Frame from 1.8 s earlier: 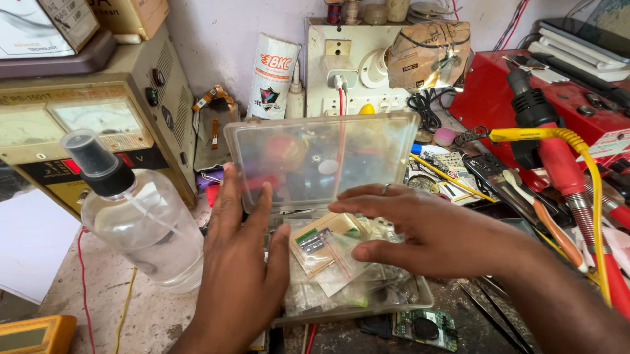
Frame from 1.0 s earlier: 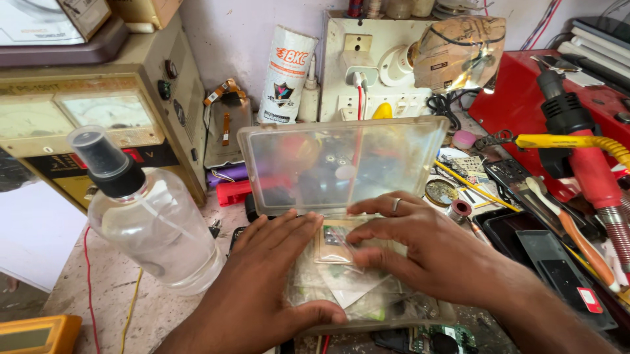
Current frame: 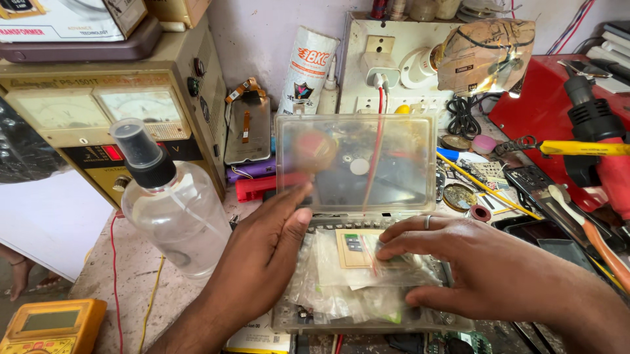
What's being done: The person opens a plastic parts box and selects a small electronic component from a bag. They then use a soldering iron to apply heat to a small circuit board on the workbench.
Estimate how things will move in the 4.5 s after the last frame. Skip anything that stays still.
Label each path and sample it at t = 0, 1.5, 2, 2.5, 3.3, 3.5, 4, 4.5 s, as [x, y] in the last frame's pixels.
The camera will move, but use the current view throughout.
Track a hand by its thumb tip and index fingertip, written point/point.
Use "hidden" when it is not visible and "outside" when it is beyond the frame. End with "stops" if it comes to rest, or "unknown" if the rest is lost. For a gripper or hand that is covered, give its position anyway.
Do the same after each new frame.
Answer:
small zip bag with tan card: [359, 250] [372, 253] [370, 250] [369, 247] [387, 244] [385, 245] hidden hidden
bunch of clear bags with green label: [349, 285] [349, 285] [349, 285] [349, 285] [393, 271] [393, 269] [401, 263] [398, 255]
long strip of metal connectors: [359, 223] [415, 233] [386, 209] [386, 221] [395, 255] [395, 255] [395, 255] hidden
left hand: [303, 218]/[305, 189] [365, 318]/[355, 253] [370, 317]/[354, 251] [356, 264]/[327, 238] [388, 334]/[364, 243] [376, 318]/[362, 251] [359, 288]/[358, 252] [355, 276]/[361, 237]
right hand: [406, 304]/[382, 258] [409, 247]/[404, 229] [408, 232]/[402, 208] [412, 245]/[407, 205] [406, 229]/[401, 218] [414, 231]/[415, 216] [423, 246]/[419, 231] [420, 261]/[406, 223]

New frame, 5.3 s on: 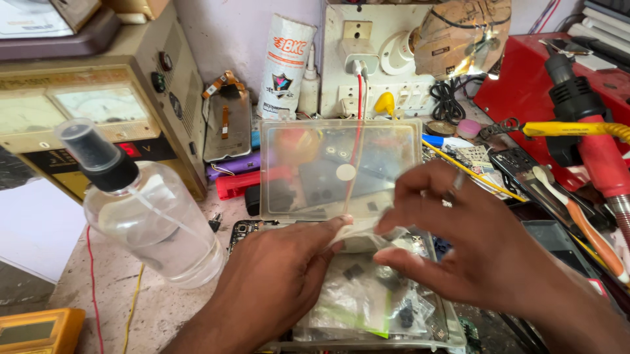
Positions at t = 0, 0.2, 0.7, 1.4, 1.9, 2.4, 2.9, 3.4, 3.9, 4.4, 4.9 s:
bunch of clear bags with green label: [364, 239] [371, 238] [374, 239] [364, 239] [378, 255] [346, 257] [346, 262] [352, 268] [359, 267] [370, 254] [388, 270]
left hand: [331, 251]/[344, 224] [337, 254]/[350, 227] [335, 256]/[356, 230] [367, 299]/[348, 224] [324, 263]/[350, 240] [296, 343]/[320, 222] [291, 318]/[331, 233] [301, 276]/[323, 244] [340, 282]/[330, 249] [331, 326]/[351, 217] [332, 287]/[361, 255]
right hand: [385, 269]/[386, 229] [389, 329]/[377, 290] [388, 335]/[365, 279] [391, 277]/[382, 241] [380, 294]/[381, 213] [383, 272]/[357, 241] [373, 259]/[363, 229] [353, 317]/[341, 244] [367, 307]/[358, 252] [372, 277]/[357, 234] [437, 283]/[444, 250]

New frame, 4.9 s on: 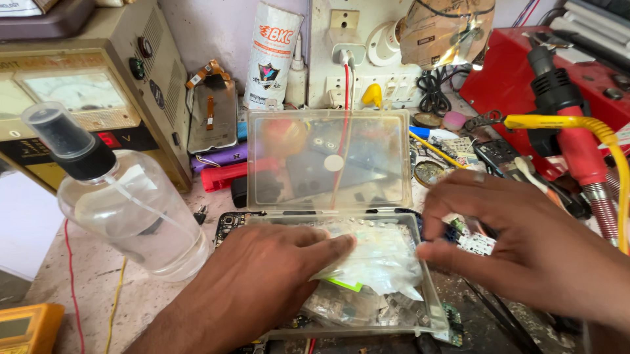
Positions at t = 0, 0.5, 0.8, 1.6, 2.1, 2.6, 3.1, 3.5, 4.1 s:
bunch of clear bags with green label: [372, 256] [376, 248] [373, 247] [352, 249] [330, 233] [321, 235] [330, 170] [308, 143] [336, 124]
clear strip of metal connectors: hidden hidden hidden hidden hidden hidden [298, 230] [286, 204] [299, 202]
left hand: [317, 273]/[346, 242] [319, 268]/[348, 230] [318, 265]/[344, 231] [317, 270]/[342, 233] [323, 310]/[312, 210] [305, 258]/[303, 213] [292, 240]/[263, 147] [264, 214]/[231, 141] [286, 233]/[286, 188]
right hand: [419, 268]/[427, 236] [410, 315]/[426, 290] [414, 313]/[426, 291] [348, 340]/[371, 242] [368, 255]/[354, 211] [354, 258]/[344, 215] [359, 159]/[353, 128] [319, 129]/[298, 114] [363, 98]/[352, 74]

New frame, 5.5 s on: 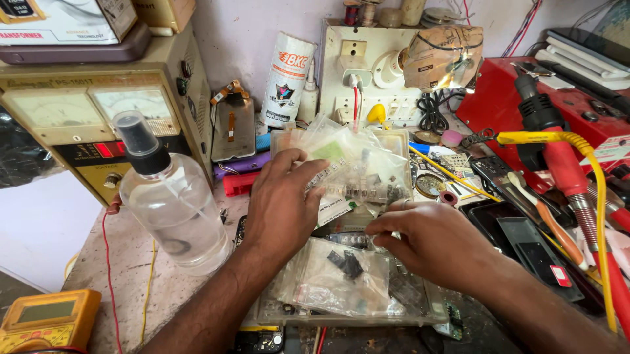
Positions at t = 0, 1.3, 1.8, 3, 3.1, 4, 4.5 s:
clear strip of metal connectors: [345, 185] [383, 213] [385, 208] [348, 233] [351, 234] [344, 236] [344, 236]
left hand: [319, 194]/[322, 161] [374, 208]/[379, 190] [374, 209]/[384, 197] [326, 239]/[324, 222] [328, 233]/[323, 223] [326, 275]/[336, 243] [314, 298]/[335, 240]
right hand: [370, 246]/[361, 230] [411, 219]/[391, 212] [403, 220]/[388, 196] [408, 186]/[414, 177] [413, 192]/[415, 178] [368, 303]/[361, 262] [371, 256]/[370, 230]

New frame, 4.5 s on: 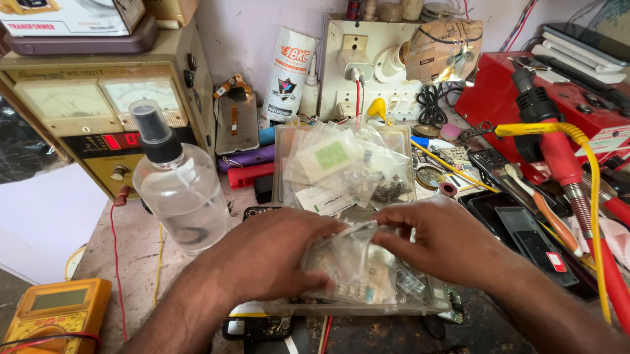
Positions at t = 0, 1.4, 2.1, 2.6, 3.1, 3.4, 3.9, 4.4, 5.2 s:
bunch of clear bags with black parts: [350, 261] [334, 263] [337, 254] [337, 224] [347, 204] [345, 200] [344, 194] [344, 208] [353, 189]
left hand: [320, 286]/[339, 231] [299, 239]/[297, 235] [311, 219]/[308, 216] [349, 250]/[332, 199] [327, 213]/[321, 197] [319, 206]/[316, 188] [314, 204]/[308, 180] [316, 207]/[318, 182] [322, 203]/[312, 188]
right hand: [374, 245]/[372, 221] [374, 271]/[353, 253] [356, 308]/[345, 240] [363, 236]/[357, 211] [376, 264]/[376, 245] [364, 298]/[363, 265] [369, 304]/[362, 282] [374, 239]/[372, 223] [356, 248]/[363, 232]

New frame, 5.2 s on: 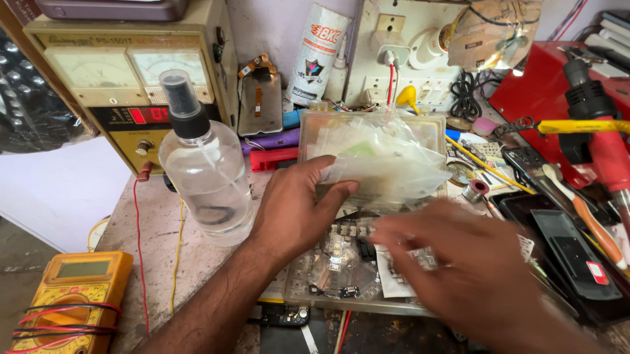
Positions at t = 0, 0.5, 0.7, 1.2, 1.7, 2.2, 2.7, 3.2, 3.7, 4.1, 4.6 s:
bunch of clear bags with black parts: [386, 175] [379, 193] [375, 239] [425, 267] stops
short tape strip of small components: [366, 251] [373, 242] [445, 212] [413, 211] [414, 224] [416, 209] [432, 212] [440, 212] stops
left hand: [352, 187]/[341, 172] [347, 200]/[352, 178] [337, 243]/[360, 212] [408, 255]/[394, 176] [436, 242]/[440, 201] [424, 228]/[436, 193] [411, 216]/[403, 222] [429, 220]/[435, 209] [436, 220]/[436, 214] [432, 218]/[432, 214] [431, 216]/[431, 213]
right hand: [387, 235]/[394, 220] [399, 234]/[403, 228] [476, 197]/[470, 182] [454, 210]/[454, 198] [441, 232]/[448, 219] [449, 227]/[456, 208] [440, 234]/[443, 204] [434, 229]/[444, 207] [433, 229]/[440, 211] stops

